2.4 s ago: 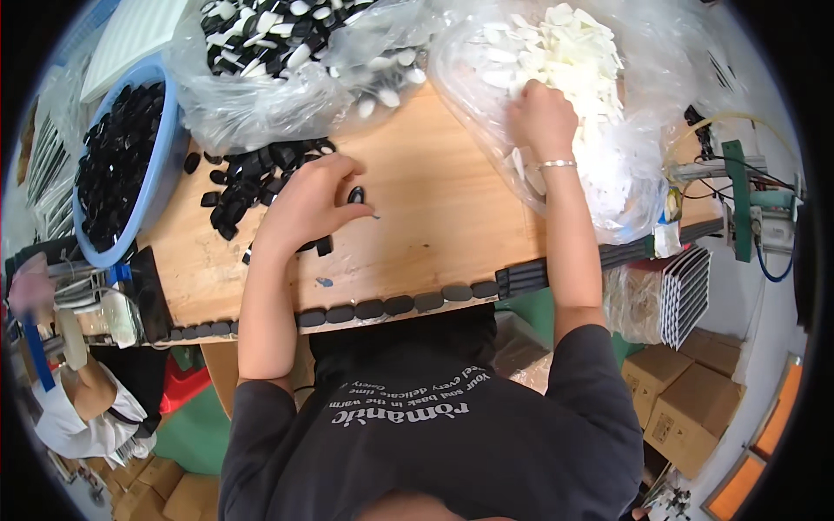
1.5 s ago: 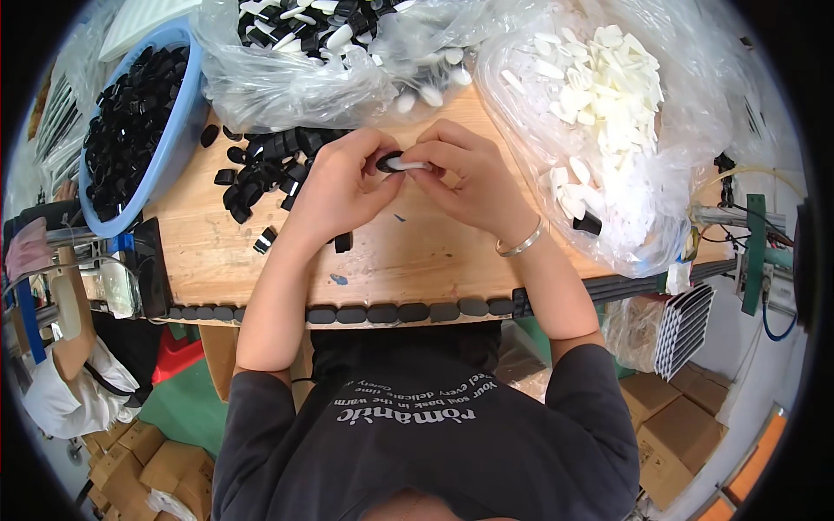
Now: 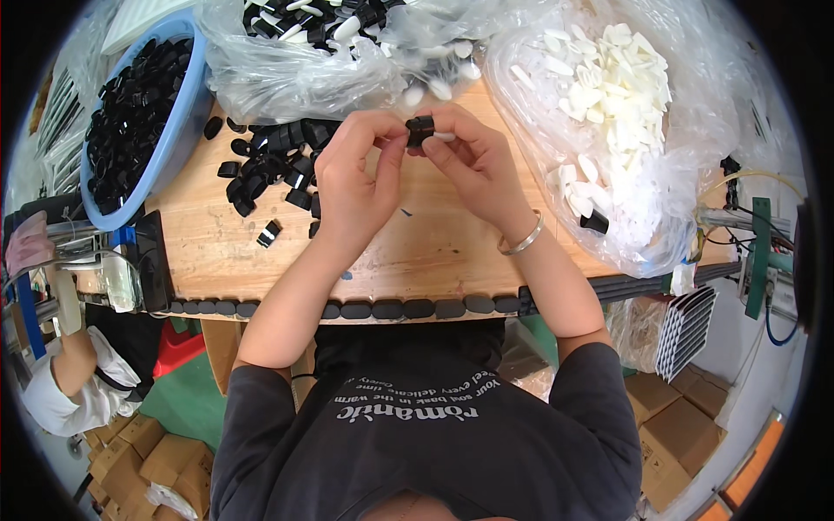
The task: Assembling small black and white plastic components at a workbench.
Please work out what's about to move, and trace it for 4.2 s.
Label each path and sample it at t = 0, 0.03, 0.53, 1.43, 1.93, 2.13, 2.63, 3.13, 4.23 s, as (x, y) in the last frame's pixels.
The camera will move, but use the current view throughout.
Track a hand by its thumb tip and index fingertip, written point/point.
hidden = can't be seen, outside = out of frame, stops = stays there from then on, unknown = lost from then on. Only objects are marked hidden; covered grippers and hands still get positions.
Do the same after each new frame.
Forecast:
white oblong plastic insert: (442, 135) (442, 136) (444, 135) (431, 129) (428, 139) (428, 137) (424, 134) (407, 138) hidden
left hand: (402, 140)/(402, 132) (401, 139)/(401, 132) (404, 141)/(404, 136) (407, 141)/(410, 133) (402, 149)/(405, 141) (404, 148)/(409, 141) (407, 148)/(410, 123) (399, 142)/(404, 134) (417, 168)/(420, 120)
right hand: (425, 145)/(411, 131) (425, 145)/(412, 131) (422, 149)/(424, 124) (423, 149)/(448, 106) (423, 160)/(438, 137) (425, 156)/(440, 132) (429, 153)/(439, 135) (427, 155)/(432, 136) (422, 162)/(432, 145)

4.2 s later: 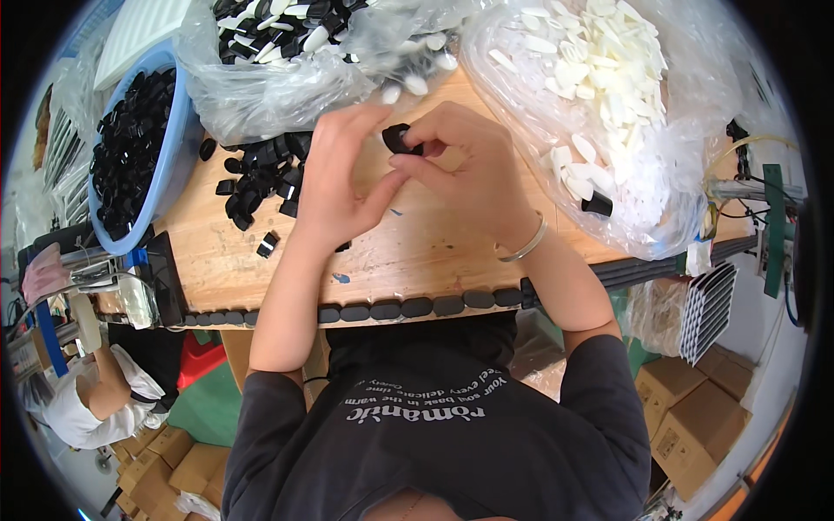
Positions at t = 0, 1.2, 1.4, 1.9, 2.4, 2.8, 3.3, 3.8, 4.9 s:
black oval plastic sleeve: (400, 139) (348, 124) (375, 126) (380, 133) (392, 143) (386, 143) (386, 144) (386, 151) (381, 142)
white oblong plastic insert: hidden (347, 125) (375, 127) (380, 135) (393, 145) (386, 144) (386, 145) (386, 151) (380, 142)
small white plastic shim: hidden hidden hidden (638, 187) (616, 133) (394, 130) (387, 143) hidden hidden
left hand: (398, 167)/(392, 119) (367, 144)/(347, 100) (381, 147)/(363, 101) (394, 154)/(377, 105) (406, 163)/(384, 119) (397, 161)/(373, 125) (390, 161)/(373, 125) (388, 162)/(370, 126) (389, 157)/(375, 121)
right hand: (399, 161)/(408, 142) (256, 463)/(221, 413) outside/(255, 447) (634, 191)/(636, 180) (618, 153)/(619, 143) (402, 143)/(409, 135) (400, 156)/(406, 154) (402, 154)/(395, 131) (473, 99)/(470, 91)

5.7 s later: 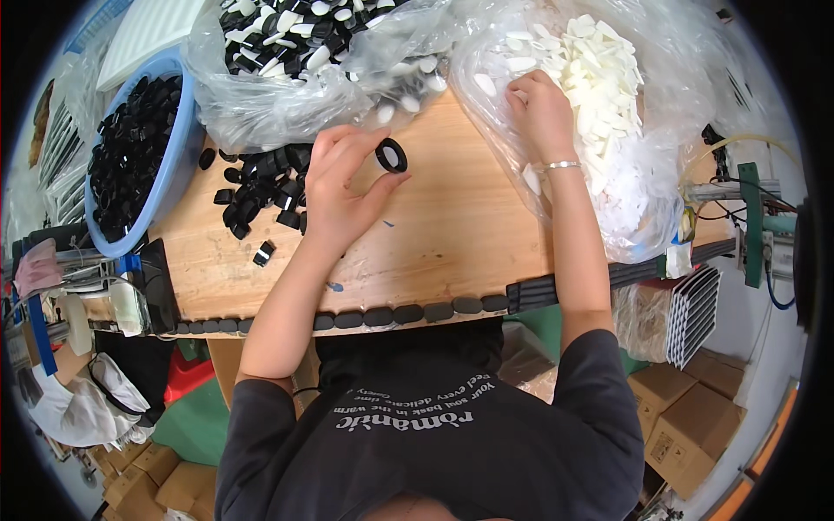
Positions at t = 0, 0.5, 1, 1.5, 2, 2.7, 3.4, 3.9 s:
black oval plastic sleeve: (391, 156) (402, 158) (401, 160) (399, 161) (401, 146) (405, 149) (409, 148) (413, 168)
white oblong plastic insert: (390, 156) (401, 158) (402, 158) (402, 160) (398, 142) (408, 157) (416, 152) (394, 173)
left hand: (395, 174)/(386, 132) (403, 179)/(398, 137) (399, 176)/(396, 138) (395, 173)/(393, 136) (399, 169)/(391, 139) (398, 167)/(398, 136) (403, 169)/(400, 135) (413, 189)/(412, 144)
right hand: (511, 97)/(514, 91) (522, 84)/(530, 81) (414, 153)/(417, 150) (404, 158)/(402, 148) (408, 158)/(404, 134) (407, 162)/(400, 143) (413, 150)/(404, 140) (421, 163)/(399, 152)

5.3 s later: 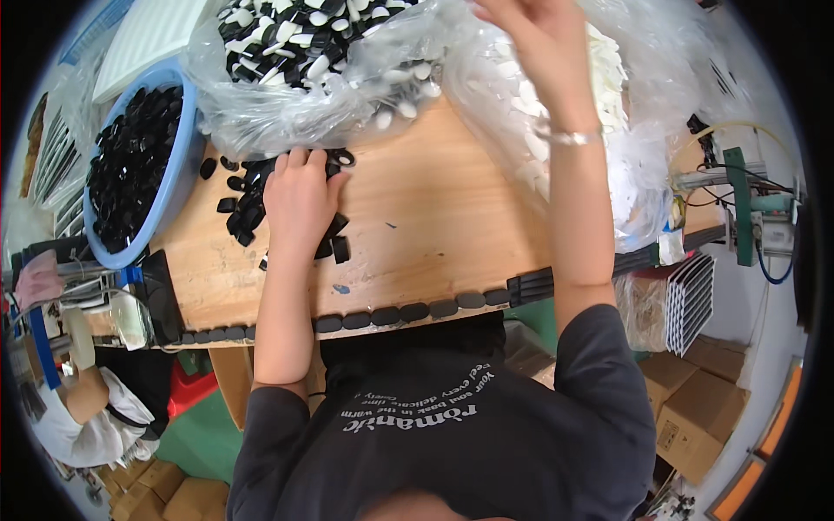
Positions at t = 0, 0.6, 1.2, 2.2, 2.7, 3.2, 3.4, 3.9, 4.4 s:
black oval plastic sleeve: hidden (349, 160) (371, 169) (402, 173) (396, 162) (400, 165) (397, 165) (406, 149) (401, 152)
white oblong plastic insert: (483, 89) (483, 89) (483, 89) (484, 87) (439, 132) (425, 153) (420, 154) (422, 143) (415, 147)
left hand: (341, 174)/(324, 163) (349, 171)/(350, 147) (374, 177)/(381, 154) (403, 188)/(411, 159) (402, 180)/(393, 146) (408, 185)/(400, 146) (409, 183)/(398, 146) (394, 169)/(390, 154) (385, 168)/(383, 156)
right hand: outside (537, 113)/(533, 108) (528, 105)/(527, 97) (487, 92)/(491, 82) (443, 136)/(438, 126) (421, 162)/(422, 149) (413, 170)/(412, 155) (416, 155)/(399, 142) (409, 167)/(390, 147)

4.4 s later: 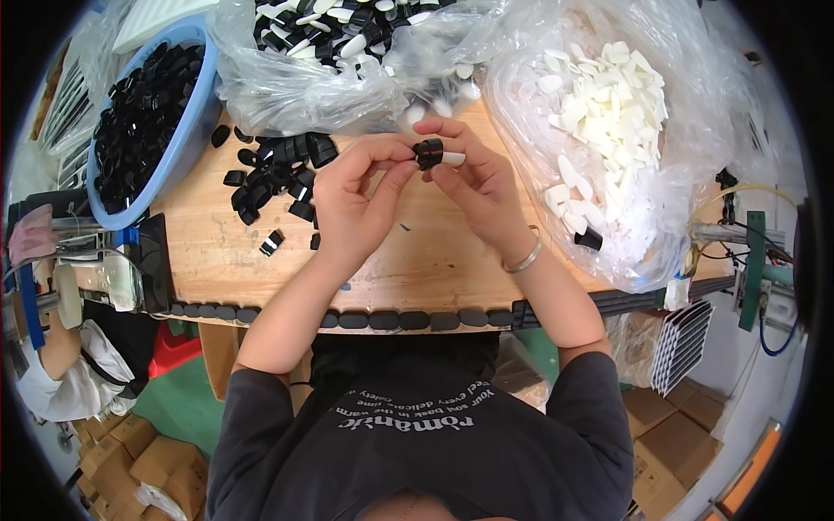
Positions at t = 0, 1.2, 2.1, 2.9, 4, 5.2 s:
black oval plastic sleeve: (429, 154) (424, 155) (427, 158) (428, 169) (400, 146) (427, 163)
white oblong plastic insert: (450, 159) (437, 154) (431, 158) (419, 168) (390, 146) (420, 159)
left hand: (408, 168)/(409, 155) (411, 158)/(412, 154) (413, 165)/(419, 154) (412, 178)/(423, 163) (407, 169)/(396, 128) (427, 186)/(421, 143)
right hand: (434, 172)/(418, 147) (432, 174)/(455, 142) (435, 172)/(446, 153) (431, 185)/(445, 167) (604, 141)/(605, 132) (628, 205)/(633, 191)

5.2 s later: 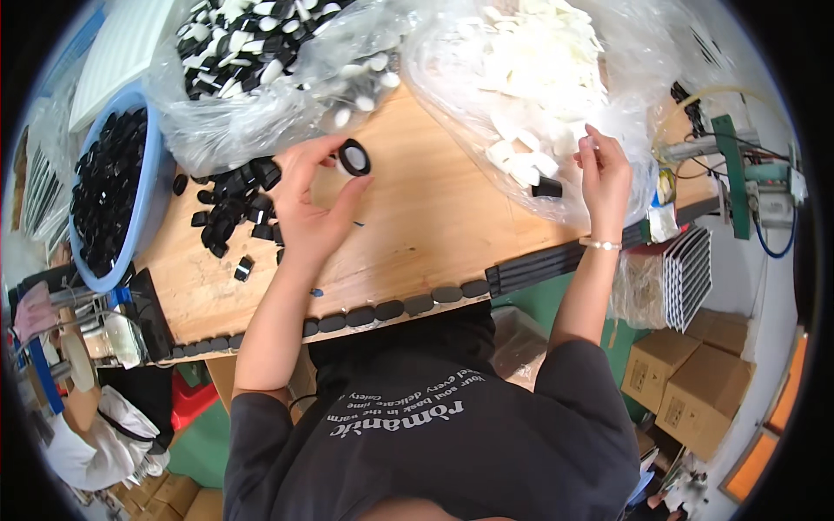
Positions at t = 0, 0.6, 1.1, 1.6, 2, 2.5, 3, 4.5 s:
black oval plastic sleeve: (354, 158) (364, 171) (349, 166) (357, 168) (358, 176) (327, 149) (346, 151) (355, 142)
white oblong plastic insert: (354, 158) (364, 171) (350, 165) (360, 165) (357, 174) (326, 150) (345, 152) (339, 155)
small white plastic shim: (585, 137) (398, 151) (355, 172) hidden hidden hidden hidden hidden
left hand: (362, 179)/(342, 142) (374, 183)/(350, 156) (356, 181)/(332, 150) (368, 181)/(347, 146) (365, 185)/(347, 153) (344, 166)/(321, 128) (357, 168)/(339, 132) (359, 159)/(340, 123)
right hand: (578, 143)/(580, 128) (378, 159)/(396, 150) (363, 185)/(363, 169) (362, 178)/(354, 155) (352, 177)/(344, 165) (445, 72)/(440, 67) (454, 64)/(445, 58) (359, 146)/(354, 128)

